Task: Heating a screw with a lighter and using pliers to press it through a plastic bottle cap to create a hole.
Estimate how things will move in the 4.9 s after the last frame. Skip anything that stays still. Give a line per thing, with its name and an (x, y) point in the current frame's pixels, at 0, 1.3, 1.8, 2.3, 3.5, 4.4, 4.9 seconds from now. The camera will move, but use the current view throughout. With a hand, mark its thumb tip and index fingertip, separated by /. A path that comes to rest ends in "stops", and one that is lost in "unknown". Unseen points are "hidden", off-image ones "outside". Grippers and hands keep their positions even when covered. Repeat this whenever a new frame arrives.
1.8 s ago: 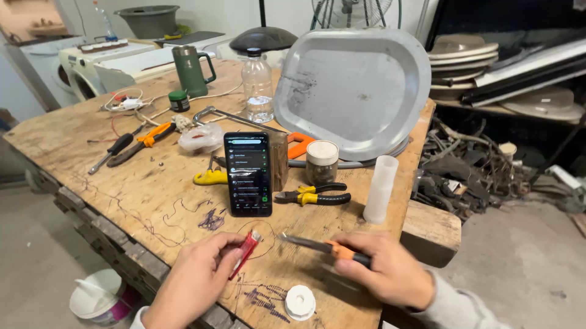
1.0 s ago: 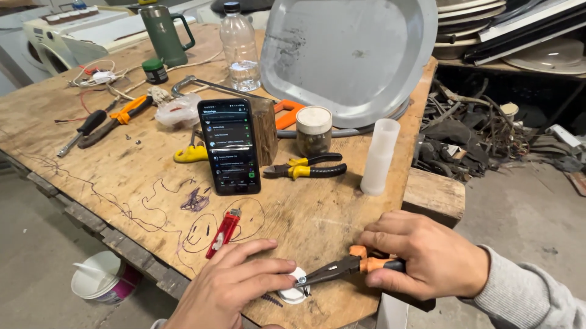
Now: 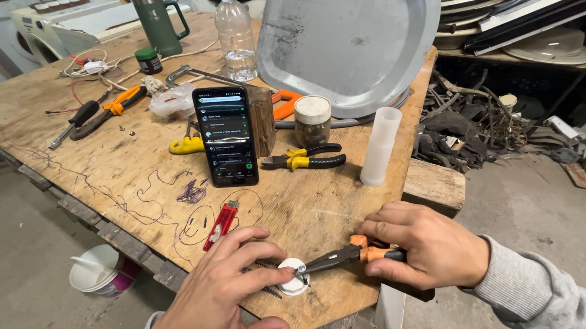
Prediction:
small metal screw: (301, 271) (301, 272) (306, 272) (307, 276) (315, 273) (312, 277) (311, 278)

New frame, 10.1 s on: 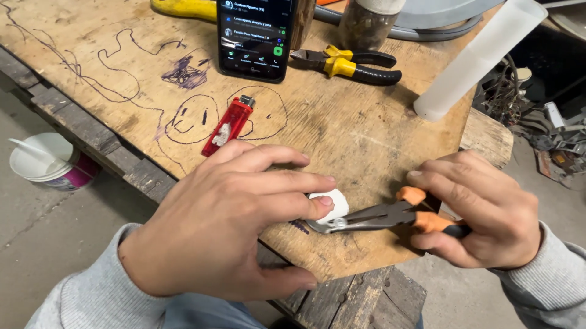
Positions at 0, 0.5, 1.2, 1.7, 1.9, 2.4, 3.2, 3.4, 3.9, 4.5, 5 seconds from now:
small metal screw: (339, 224) (344, 221) (351, 221) (342, 224) (343, 223) (341, 222) (339, 226) (340, 224) (338, 222) (331, 224) (331, 221)
white plastic bottle cap: (329, 209) (324, 210) (324, 212) (324, 213) (324, 212) (323, 211) (325, 211) (329, 210) (337, 203) stops
left hand: (307, 284)/(329, 207) (304, 280)/(327, 207) (306, 280)/(330, 210) (307, 284)/(327, 212) (304, 282)/(328, 212) (308, 281)/(328, 209) (309, 280)/(329, 210) (312, 279)/(330, 211) (316, 270)/(328, 211) stops

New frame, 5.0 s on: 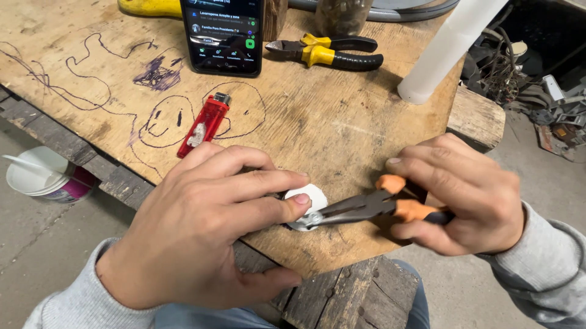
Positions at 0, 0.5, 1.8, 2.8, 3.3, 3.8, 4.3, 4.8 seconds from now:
red lighter: (204, 125) (204, 125) (225, 104) (256, 126) stops
orange-handled needle-nose pliers: (385, 202) (384, 204) (372, 100) (358, 86) (348, 89) stops
small metal screw: (314, 218) (314, 220) (294, 77) (279, 58) (265, 67) (268, 66) stops
white plastic bottle cap: (307, 205) (307, 204) (313, 189) stops
left hand: (295, 274)/(304, 210) (293, 274)/(301, 213) (219, 114)/(224, 66) (250, 135)/(241, 114) (254, 133)/(238, 114) (251, 134)/(238, 116) (250, 138)/(238, 115) (248, 139)/(240, 112)
right hand: (390, 223)/(393, 162) (387, 225)/(394, 163) (387, 114)/(372, 112) (367, 89)/(350, 120) (363, 95)/(344, 116) (361, 93)/(344, 120) (358, 100)/(338, 115) (357, 99)/(336, 116)

